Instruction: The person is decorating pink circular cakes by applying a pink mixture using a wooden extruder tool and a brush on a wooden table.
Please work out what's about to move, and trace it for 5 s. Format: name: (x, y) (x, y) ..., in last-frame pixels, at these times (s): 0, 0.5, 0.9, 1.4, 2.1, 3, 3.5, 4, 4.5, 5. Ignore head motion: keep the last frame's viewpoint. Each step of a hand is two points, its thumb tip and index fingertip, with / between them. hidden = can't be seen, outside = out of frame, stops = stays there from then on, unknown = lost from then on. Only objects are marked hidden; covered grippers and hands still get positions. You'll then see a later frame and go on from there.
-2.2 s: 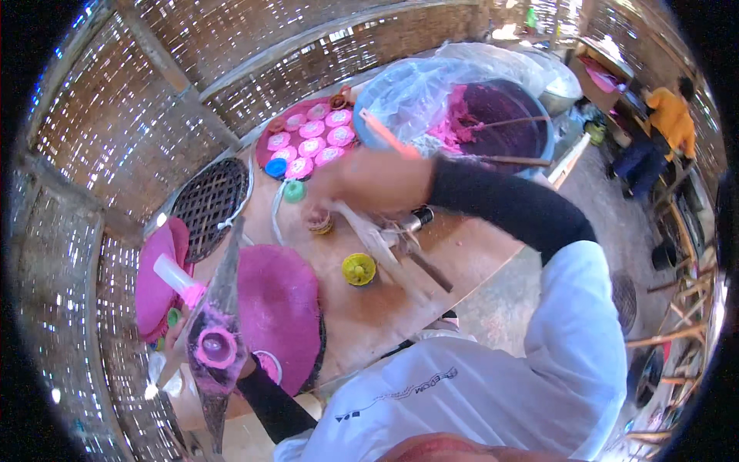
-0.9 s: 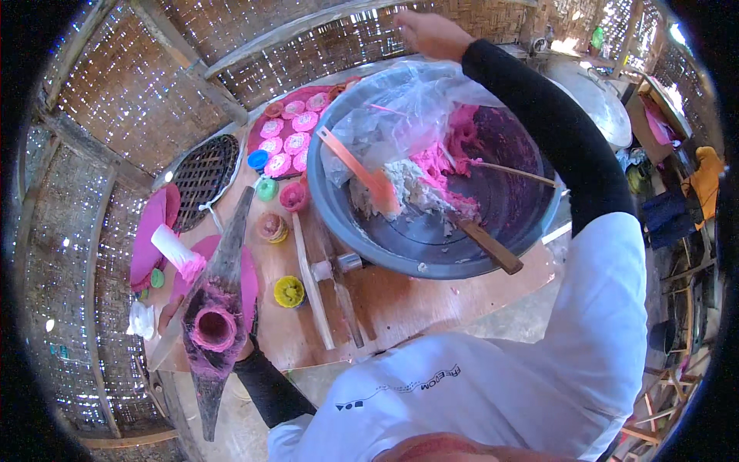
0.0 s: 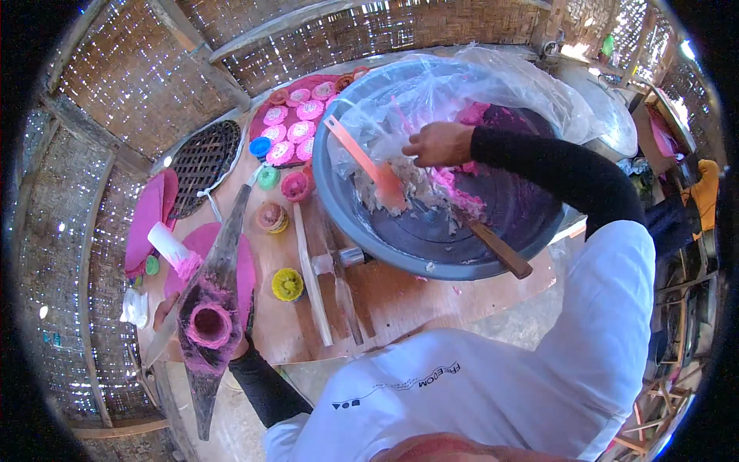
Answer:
dark wooden extruder barrel with handles: (209, 323) (207, 331) (205, 334) (201, 335) (216, 315) (216, 313) (216, 308) (217, 307) (223, 309) (220, 302)
wooden plunger with white piston: (185, 273) (183, 280) (181, 280) (177, 281) (196, 262) (198, 260) (201, 251) (200, 252) (207, 249) (206, 245)
thin wooden spatula for pink dough: (514, 172) (514, 172) (514, 172) (514, 172) (509, 106) (505, 112) (511, 109) (505, 120) (507, 130) (517, 128)
thin stick with white string: (402, 129) (424, 25) (403, 86) (394, 76) stops
left hand: (206, 300)/(183, 304) (205, 304)/(182, 307) (206, 306)/(182, 310) (207, 306)/(183, 309) (222, 291)/(198, 293) (222, 290)/(199, 290) (226, 285)/(202, 284) (226, 285)/(203, 285) (226, 283)/(203, 283) (227, 276)/(204, 277)
right hand: (421, 160)/(416, 157) outside (394, 68)/(401, 67) (466, 119)/(472, 113) (494, 125)/(498, 124) (489, 137)/(491, 136) (491, 139)/(494, 136) (484, 141)/(486, 137) (489, 150)/(496, 148) (502, 145)/(509, 145)

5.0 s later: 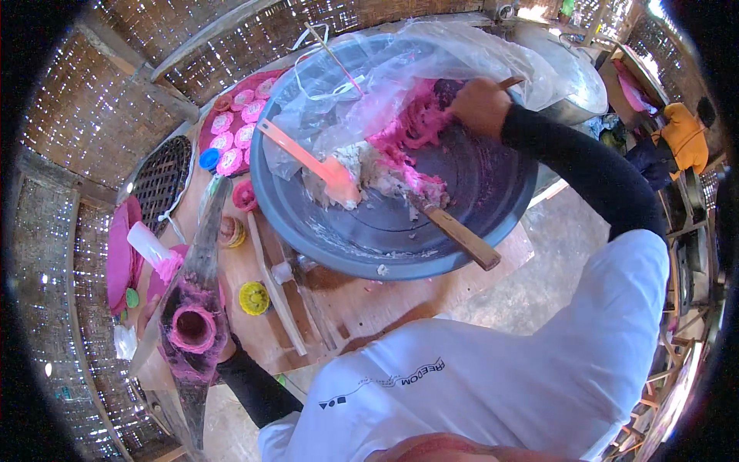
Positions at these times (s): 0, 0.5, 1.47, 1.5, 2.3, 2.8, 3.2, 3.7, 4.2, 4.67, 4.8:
dark wooden extruder barrel with handles: (192, 327) (197, 328) (196, 324) (197, 322) (225, 242) (170, 245) (168, 246) (173, 268) (181, 223) (130, 273) (105, 312)
wooden plunger with white piston: (167, 273) (170, 270) (172, 266) (172, 264) (160, 209) (132, 235) (129, 242) (133, 235) (142, 223) (103, 240) (129, 253)
thin wooden spatula for pink dough: (476, 98) (487, 113) (478, 108) (480, 109) (315, 201) (224, 255) (239, 290) (242, 299) (243, 288) (347, 182) (484, 112)
left hand: (193, 300)/(173, 304) (195, 299)/(175, 302) (196, 298)/(176, 300) (195, 297)/(175, 299) (202, 215)/(177, 209) (179, 230)/(153, 235) (154, 235)/(135, 247) (162, 247)/(144, 236) (200, 220)/(173, 211) (135, 243)/(107, 246) (122, 281)/(104, 278)
right hand: (462, 118)/(469, 116) (477, 122)/(482, 120) (463, 121)/(469, 121) (461, 121)/(467, 120) (334, 220)/(302, 197) (275, 308)/(244, 284) (264, 319)/(257, 301) (249, 326)/(208, 300) (268, 314)/(249, 295) (402, 228)/(392, 203) (483, 121)/(491, 112)

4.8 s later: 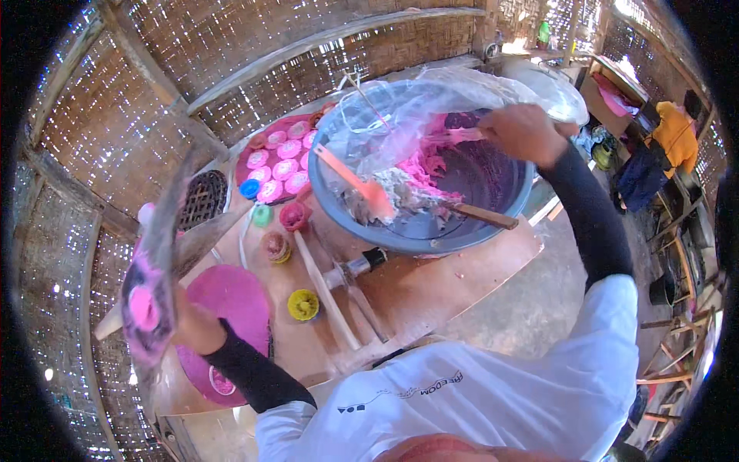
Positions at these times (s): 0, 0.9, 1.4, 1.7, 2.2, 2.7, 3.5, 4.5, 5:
dark wooden extruder barrel with handles: (148, 303) (137, 372) (183, 380) (207, 390) (182, 362) (195, 368) (204, 381) (170, 372) (171, 374)
wooden plunger with white piston: (185, 248) (232, 369) (202, 363) (161, 384) (179, 335) (188, 349) (197, 365) (157, 351) (160, 354)
thin wooden spatula for pink dough: (485, 133) (469, 159) stops
left hand: (172, 276)/(154, 268) (163, 377)/(148, 361) (201, 378)/(178, 363) (230, 407)/(211, 376) (174, 369)/(169, 341) (140, 346)/(145, 336) (156, 355)/(160, 348) (180, 368)/(166, 358) (181, 373)/(176, 368)
right hand: (485, 138)/(489, 131) (253, 354)/(228, 402) (196, 382)/(201, 328) (196, 420)/(152, 366) (199, 363)/(229, 365) (215, 344)/(246, 361) (210, 367)/(247, 377) (248, 390)/(223, 353) (247, 386)/(222, 350)

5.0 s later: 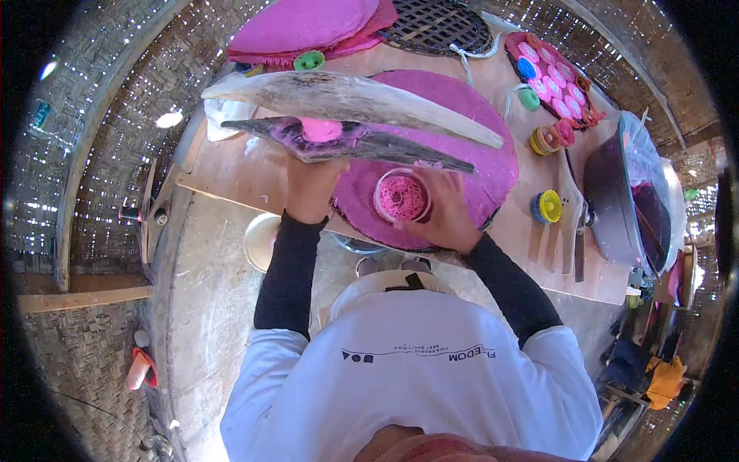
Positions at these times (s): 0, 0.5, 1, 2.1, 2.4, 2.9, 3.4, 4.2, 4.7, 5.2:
dark wooden extruder barrel with handles: (321, 139) (357, 155) (533, 154) (408, 172) (403, 182) (417, 191) (390, 172) (371, 141) (322, 154) (324, 146)
wooden plunger with white piston: (335, 102) (391, 126) (566, 158) (443, 139) (419, 153) (423, 163) (397, 154) (397, 117) (332, 124) (336, 118)
left hand: (351, 151)/(341, 139) (388, 166)/(374, 141) (468, 245)/(463, 226) (220, 93)/(294, 33) (269, 110)/(296, 121) (300, 117)/(310, 140) (268, 114)/(279, 137) (415, 161)/(402, 120) (359, 152)/(330, 119) (356, 149)/(340, 127)
right hand: (406, 226)/(419, 166) (492, 190)/(479, 153) (550, 233)/(526, 208) (497, 173)/(473, 198) (469, 168)/(465, 201) (477, 171)/(492, 209) (446, 176)/(463, 177) (462, 155)/(444, 168) (420, 212)/(418, 161) (413, 219)/(411, 159)

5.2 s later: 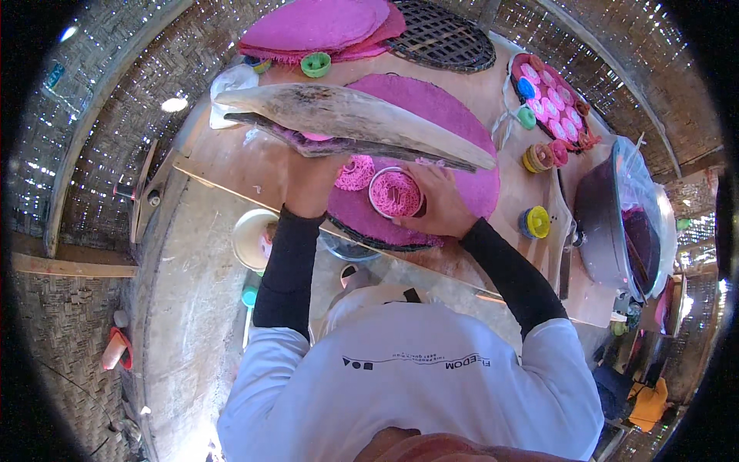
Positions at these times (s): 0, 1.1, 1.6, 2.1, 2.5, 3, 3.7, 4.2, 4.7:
dark wooden extruder barrel with handles: (321, 141) (434, 165) (465, 166) (660, 157) (637, 225) (629, 251) (600, 244) (608, 138) (533, 63)
wooden plunger with white piston: (335, 115) (489, 191) (653, 259) (668, 152) (655, 184) (658, 176) (642, 183) (614, 225) (558, 222)
thin wooden spatula for pink dough: hidden (638, 250) (638, 250) (638, 250) (621, 232) (687, 217) (685, 219) (680, 243) (671, 246)
white ring mold: (396, 193) hidden hidden hidden hidden hidden hidden (460, 206) (460, 206)
left hand: (351, 147)/(338, 125) (467, 171)/(476, 133) (467, 207)/(490, 171) (669, 156)/(662, 112) (639, 203)/(651, 189) (637, 210)/(658, 210) (618, 207)/(631, 192) (626, 136)/(629, 98) (561, 108)/(592, 106)
right hand: (401, 224)/(404, 165) (556, 70)/(550, 57) (706, 230)/(713, 204) (648, 203)/(647, 193) (621, 234)/(623, 239) (689, 240)/(689, 230) (684, 229)/(683, 215) (684, 250)/(687, 232) (675, 238)/(680, 228)

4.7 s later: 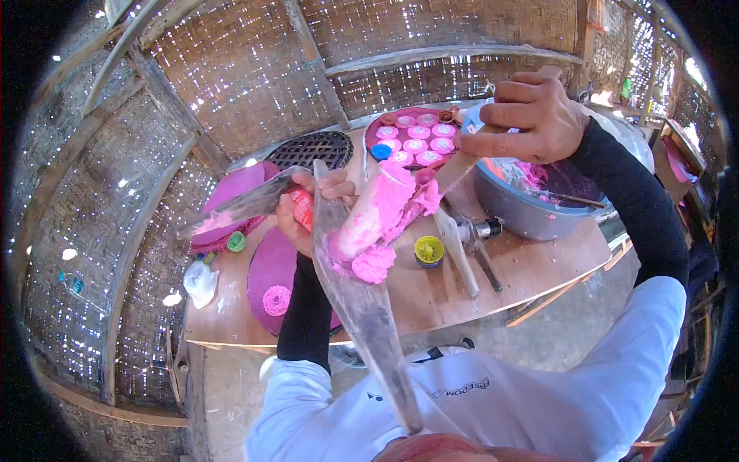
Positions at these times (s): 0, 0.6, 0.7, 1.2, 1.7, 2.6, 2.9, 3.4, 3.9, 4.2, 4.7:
dark wooden extruder barrel with handles: (231, 215) (287, 197) (286, 205) (394, 229) (389, 241) (391, 230) (411, 216) (422, 178) (382, 175) (343, 180) (333, 182)
wooden plunger with white piston: (352, 260) (389, 243) (392, 227) (396, 173) (395, 186) (398, 177) (416, 165) (392, 142) (341, 148) (310, 161) (304, 162)
thin wooden spatula for pink dough: (450, 173) (530, 126) (551, 114) (570, 144) (574, 149) (573, 161) (573, 156) (553, 123) (470, 166) (433, 192) (404, 229)
left hand: (285, 202)/(296, 180) (326, 188)/(340, 175) (319, 193)/(330, 178) (385, 207)/(363, 186) (387, 216)/(362, 197) (387, 198)/(369, 183) (407, 180)/(390, 172) (417, 178)/(399, 162) (393, 170)/(361, 153) (360, 184)/(344, 168) (346, 181)/(324, 168)
right hand: (497, 144)/(464, 140) (564, 114)/(545, 105) (586, 120)/(571, 108) (564, 152)/(567, 153) (568, 158)/(570, 157) (568, 165)/(570, 164) (566, 164)/(566, 165) (581, 128)/(573, 122) (463, 184)/(454, 168) (481, 216)/(457, 182) (431, 248)/(417, 250)

